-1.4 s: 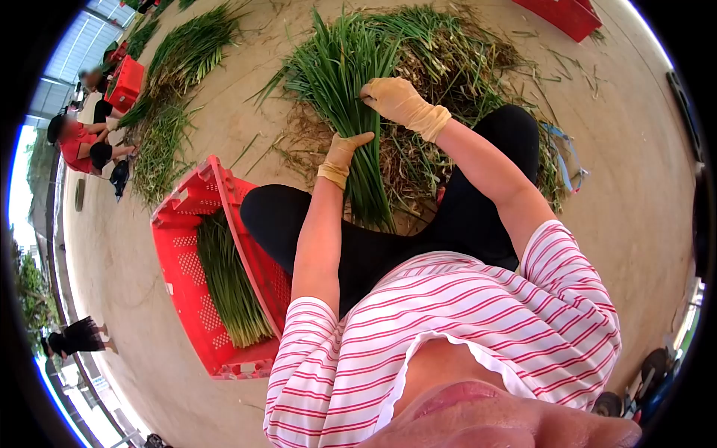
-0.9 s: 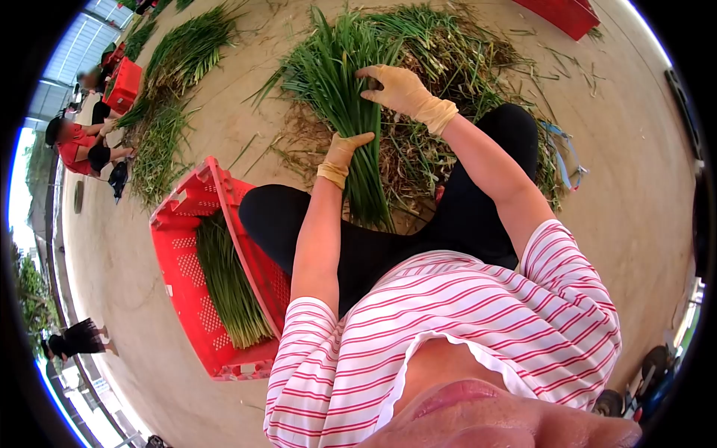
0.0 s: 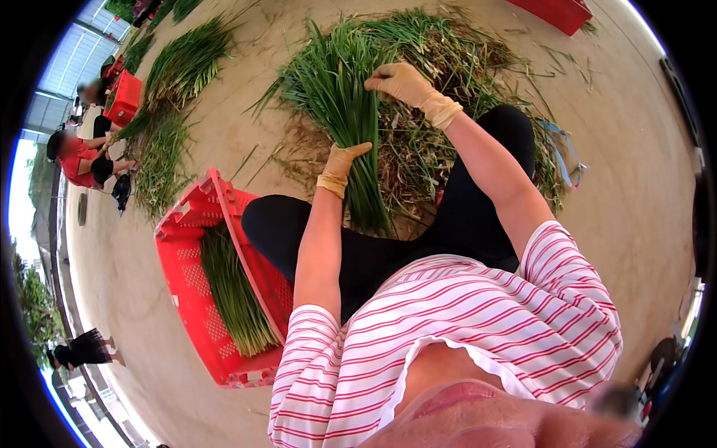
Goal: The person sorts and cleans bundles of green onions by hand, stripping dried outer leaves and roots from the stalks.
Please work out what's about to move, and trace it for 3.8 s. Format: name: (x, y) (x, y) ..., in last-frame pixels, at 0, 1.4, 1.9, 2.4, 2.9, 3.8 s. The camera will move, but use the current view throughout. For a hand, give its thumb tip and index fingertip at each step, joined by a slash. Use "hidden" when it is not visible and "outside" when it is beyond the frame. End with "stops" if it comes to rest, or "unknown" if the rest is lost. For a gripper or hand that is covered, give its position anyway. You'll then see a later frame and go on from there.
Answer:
right hand: (367, 85)/(371, 87) (360, 88)/(358, 87) (369, 67)/(367, 77) (358, 81)/(364, 85) stops

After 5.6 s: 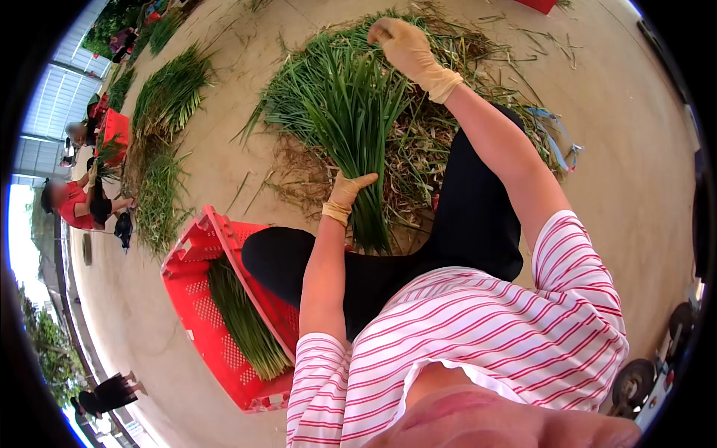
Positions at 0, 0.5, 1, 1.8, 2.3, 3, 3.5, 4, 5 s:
left hand: (374, 176)/(370, 163) (368, 173)/(363, 160) (370, 173)/(367, 159) (380, 176)/(376, 158) (380, 179)/(376, 161) (374, 168)/(364, 158) (372, 166)/(365, 156) (370, 162)/(362, 155) (378, 166)/(369, 158)
right hand: (375, 31)/(374, 38) (361, 76)/(362, 71) (366, 35)/(357, 21) (393, 4)/(390, 11) (371, 54)/(372, 54) (345, 104)/(345, 94) (341, 118)/(343, 118) (328, 85)/(326, 81) (328, 79)/(326, 77)

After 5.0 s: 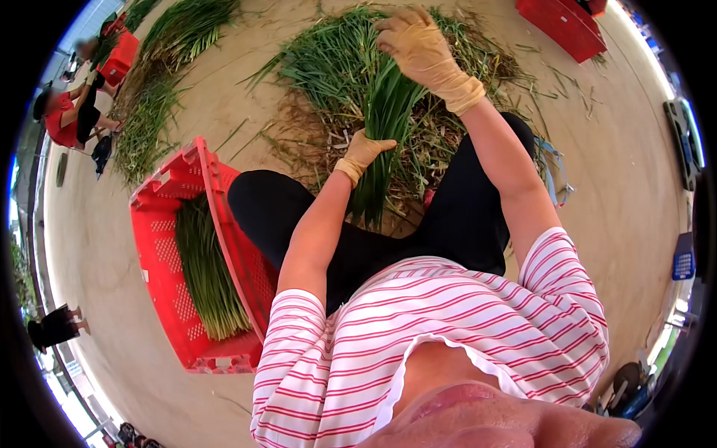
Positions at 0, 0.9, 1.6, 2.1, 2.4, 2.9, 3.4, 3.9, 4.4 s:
bundle of green onions: (383, 128) (362, 117) (369, 118) (368, 122) (370, 121) (361, 118) stops
left hand: (395, 142)/(386, 132) (373, 142)/(375, 130) (377, 141)/(376, 129) (378, 144)/(378, 133) (379, 147)/(381, 137) (372, 139)/(374, 133) stops
right hand: (386, 41)/(384, 38) (467, 86)/(462, 94) (413, 37)/(408, 41) (384, 53)/(378, 44) (386, 55)/(385, 34) (391, 63)/(390, 60) (389, 78)/(382, 63) (383, 72)/(382, 58) (428, 29)/(423, 31)

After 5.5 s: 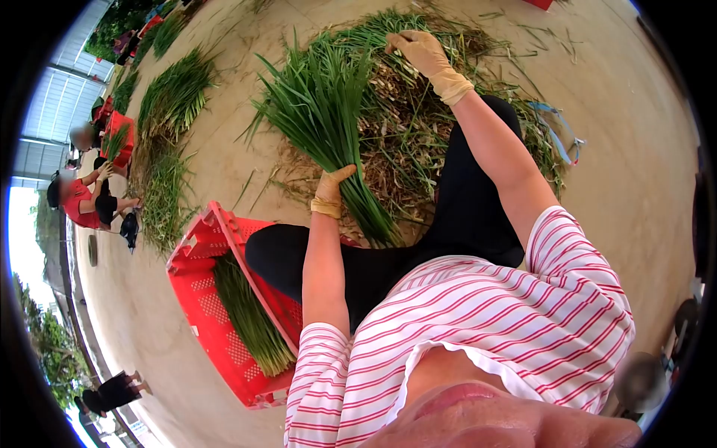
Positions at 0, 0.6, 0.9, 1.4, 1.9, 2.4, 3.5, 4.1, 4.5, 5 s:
left hand: (353, 165)/(353, 160) (349, 164)/(353, 159) (352, 165)/(355, 159) (347, 159)/(350, 154) (332, 137)/(330, 138) (346, 158)/(346, 129) (351, 152)/(350, 136) (356, 151)/(354, 143) (356, 152)/(354, 143) (354, 144)/(347, 134)
right hand: (386, 40)/(388, 46) (385, 44)/(379, 54) (366, 63)/(362, 70) (375, 58)/(372, 63) (355, 180)/(352, 159) (364, 115)/(341, 153) (337, 92)/(336, 84) (341, 108)/(340, 102) (342, 114)/(342, 108) (328, 138)/(341, 95)

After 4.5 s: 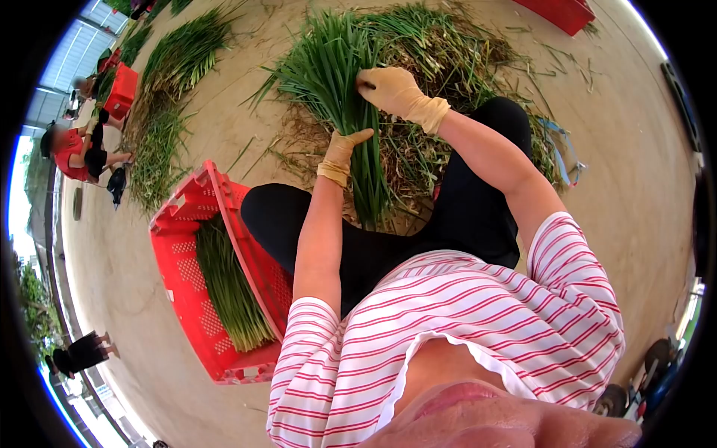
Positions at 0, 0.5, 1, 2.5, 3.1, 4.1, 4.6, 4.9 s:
left hand: (371, 131)/(370, 122) (369, 123)/(364, 112) (379, 134)/(371, 122) (383, 137)/(380, 127) stops
right hand: (365, 90)/(365, 85) (347, 110)/(364, 73) (362, 75)/(361, 63) (361, 63)/(360, 60) (360, 66)/(361, 66) (359, 70)/(357, 63) (362, 60)/(359, 63) (395, 30)/(385, 33)

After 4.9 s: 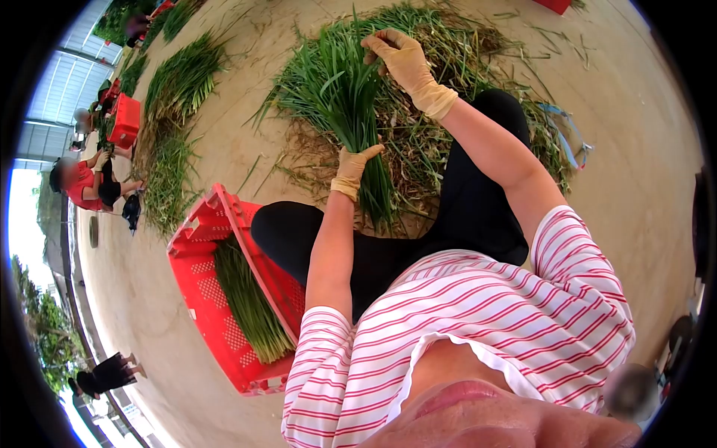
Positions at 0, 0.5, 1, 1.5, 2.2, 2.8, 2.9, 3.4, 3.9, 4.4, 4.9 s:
bundle of green onions: (358, 130) (362, 129) (363, 128) (366, 129) (367, 127) (371, 127) (375, 131) (378, 129) (377, 133) stops
left hand: (381, 146)/(376, 137) (384, 149)/(379, 140) (386, 148)/(382, 139) (384, 150)/(381, 141) (386, 151)/(382, 142) (386, 152)/(382, 144) (390, 155)/(385, 148) stops
right hand: (371, 39)/(363, 43) (363, 52)/(368, 50) (364, 50)/(371, 52) (371, 48)/(376, 47) (372, 44)/(378, 44) (388, 21)/(379, 26) (386, 15)/(383, 14) (391, 31)/(386, 29) (380, 60)/(378, 50) (377, 65)/(374, 56) (377, 47)/(374, 42)

